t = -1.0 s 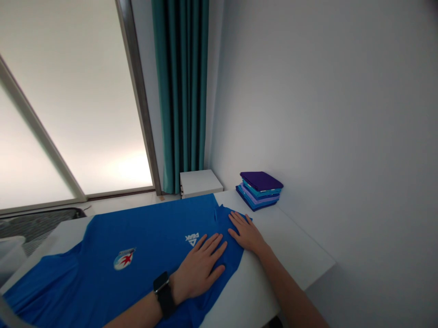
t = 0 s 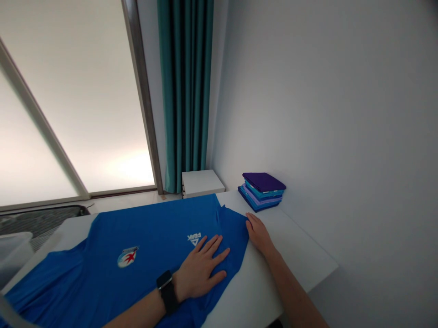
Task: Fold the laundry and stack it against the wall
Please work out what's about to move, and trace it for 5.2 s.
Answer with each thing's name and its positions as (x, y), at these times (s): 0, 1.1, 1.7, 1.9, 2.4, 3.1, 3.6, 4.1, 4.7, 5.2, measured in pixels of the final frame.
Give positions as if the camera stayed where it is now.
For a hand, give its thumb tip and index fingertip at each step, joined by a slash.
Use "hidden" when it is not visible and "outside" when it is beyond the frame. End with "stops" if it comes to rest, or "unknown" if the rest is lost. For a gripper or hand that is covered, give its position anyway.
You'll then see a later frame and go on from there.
blue T-shirt with logos: (148, 259) (147, 260) (147, 258) (147, 257) (149, 256) (150, 256) (150, 254) (151, 253) (152, 254) (151, 248)
left hand: (225, 273)/(232, 249) (221, 261)/(222, 239) (219, 261)/(221, 237) (219, 261)/(220, 237) (220, 260)/(220, 237) (244, 257)/(245, 235) (248, 254)/(250, 236) (248, 253)/(246, 232) (244, 238)/(244, 225) (225, 207)/(227, 207)
right hand: (247, 221)/(245, 213) (235, 291)/(226, 257) (246, 235)/(249, 223) (248, 231)/(251, 221) (253, 222)/(253, 216) (253, 221)/(251, 222) (254, 219)/(252, 220) (249, 219)/(251, 214) (252, 219)/(250, 219) (251, 219)/(249, 220)

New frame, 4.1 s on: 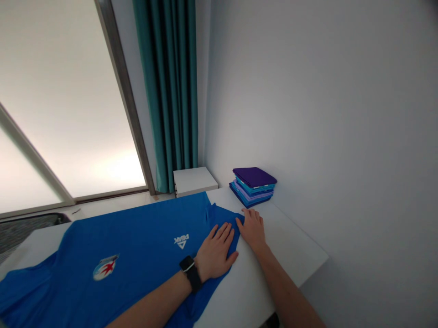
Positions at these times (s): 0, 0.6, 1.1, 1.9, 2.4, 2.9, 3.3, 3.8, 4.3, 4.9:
blue T-shirt with logos: (132, 261) (133, 263) (133, 256) (134, 253) (134, 247) (130, 261) (132, 261) (127, 260) (127, 260) (135, 274)
left hand: (239, 253)/(236, 231) (233, 238)/(234, 223) (215, 205)/(218, 205) (214, 201)/(215, 203) (205, 209)/(208, 210) (192, 224)/(195, 226) (191, 224)/(195, 227) (190, 224)/(190, 230) (186, 216)/(183, 228) (176, 235)/(173, 241)
right hand: (240, 217)/(243, 211) (243, 216)/(241, 217) (242, 216)/(241, 217) (244, 217)/(240, 213) (244, 218)/(240, 215) (244, 219)/(240, 215) (237, 213)/(234, 207) (186, 222)/(181, 215) (195, 218)/(190, 212) (213, 213)/(205, 208)

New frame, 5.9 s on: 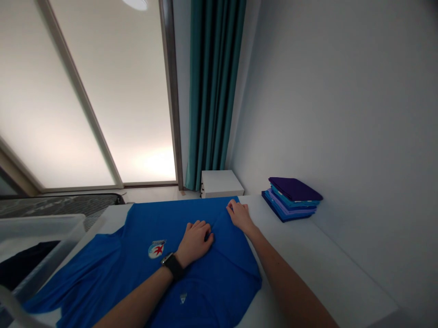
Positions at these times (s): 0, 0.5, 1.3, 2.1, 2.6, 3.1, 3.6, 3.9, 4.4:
blue T-shirt with logos: (182, 262) (183, 262) (180, 259) (180, 259) (180, 257) stops
left hand: (212, 234)/(209, 239) (208, 234)/(211, 234) (207, 236)/(211, 238) (210, 233)/(213, 233) (221, 218)/(225, 217) (236, 215)/(236, 216) (232, 211)/(232, 212) stops
right hand: (228, 208)/(228, 210) (243, 207)/(237, 207) (249, 217)/(243, 215) (246, 213)/(243, 216) (241, 215)/(242, 216) (242, 215)/(239, 214) (244, 214)/(240, 212) (243, 216)/(240, 210) (235, 251)/(235, 230)

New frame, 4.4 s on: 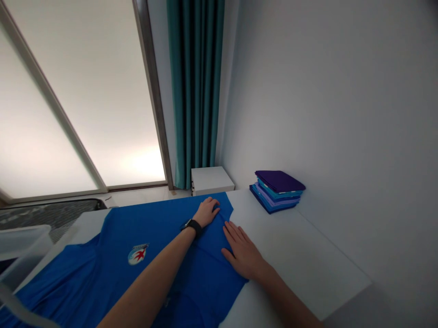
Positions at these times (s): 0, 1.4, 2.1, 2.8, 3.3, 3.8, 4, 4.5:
left hand: (219, 208)/(219, 206) (221, 226)/(222, 212) (202, 247)/(209, 228) stops
right hand: (221, 248)/(222, 227) (222, 254)/(226, 229) (227, 244)/(225, 228) (235, 247)/(229, 233) (251, 275)/(243, 269) (252, 277)/(249, 282) (253, 274)/(251, 282) (255, 270)/(249, 271)

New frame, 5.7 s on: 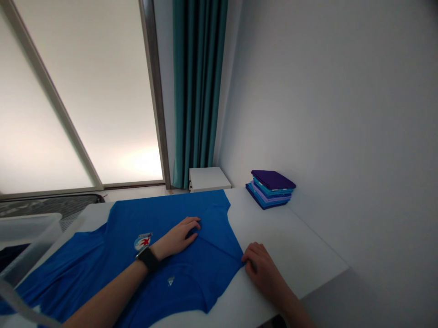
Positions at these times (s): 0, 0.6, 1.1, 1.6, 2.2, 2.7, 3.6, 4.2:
left hand: (197, 234)/(201, 232) (197, 231)/(202, 228) (195, 231)/(201, 230) (195, 232)/(201, 229) (195, 232)/(202, 229) (205, 228)/(210, 214) (220, 223)/(222, 210) (202, 226)/(205, 212)
right hand: (252, 262)/(244, 264) (242, 244)/(230, 237) (210, 234)/(211, 218) (216, 230)/(220, 216) (218, 227)/(223, 214) stops

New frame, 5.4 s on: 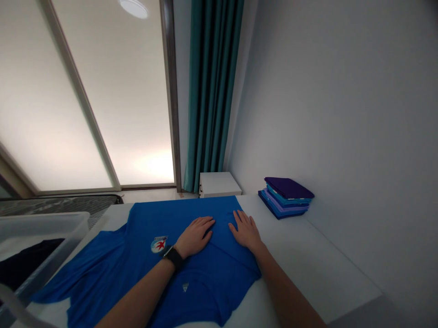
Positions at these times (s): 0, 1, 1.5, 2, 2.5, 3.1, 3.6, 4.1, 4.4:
blue T-shirt with logos: (180, 254) (178, 254) (180, 254) (179, 260) (183, 261) (182, 262) (181, 261) (177, 263) (177, 261)
left hand: (212, 231)/(216, 221) (212, 231)/(216, 221) (212, 231)/(216, 222) (206, 238)/(210, 223) (172, 255)/(178, 236) (167, 257)/(176, 242) (144, 243)/(151, 236) (93, 226)/(106, 223) (40, 234)/(51, 228)
right hand: (230, 223)/(235, 211) (248, 213)/(247, 208) (232, 223)/(235, 212) (231, 224)/(235, 213) (216, 232)/(219, 217) (172, 253)/(176, 233) (170, 255)/(176, 235) (169, 254)/(174, 237) (129, 250)/(124, 252)

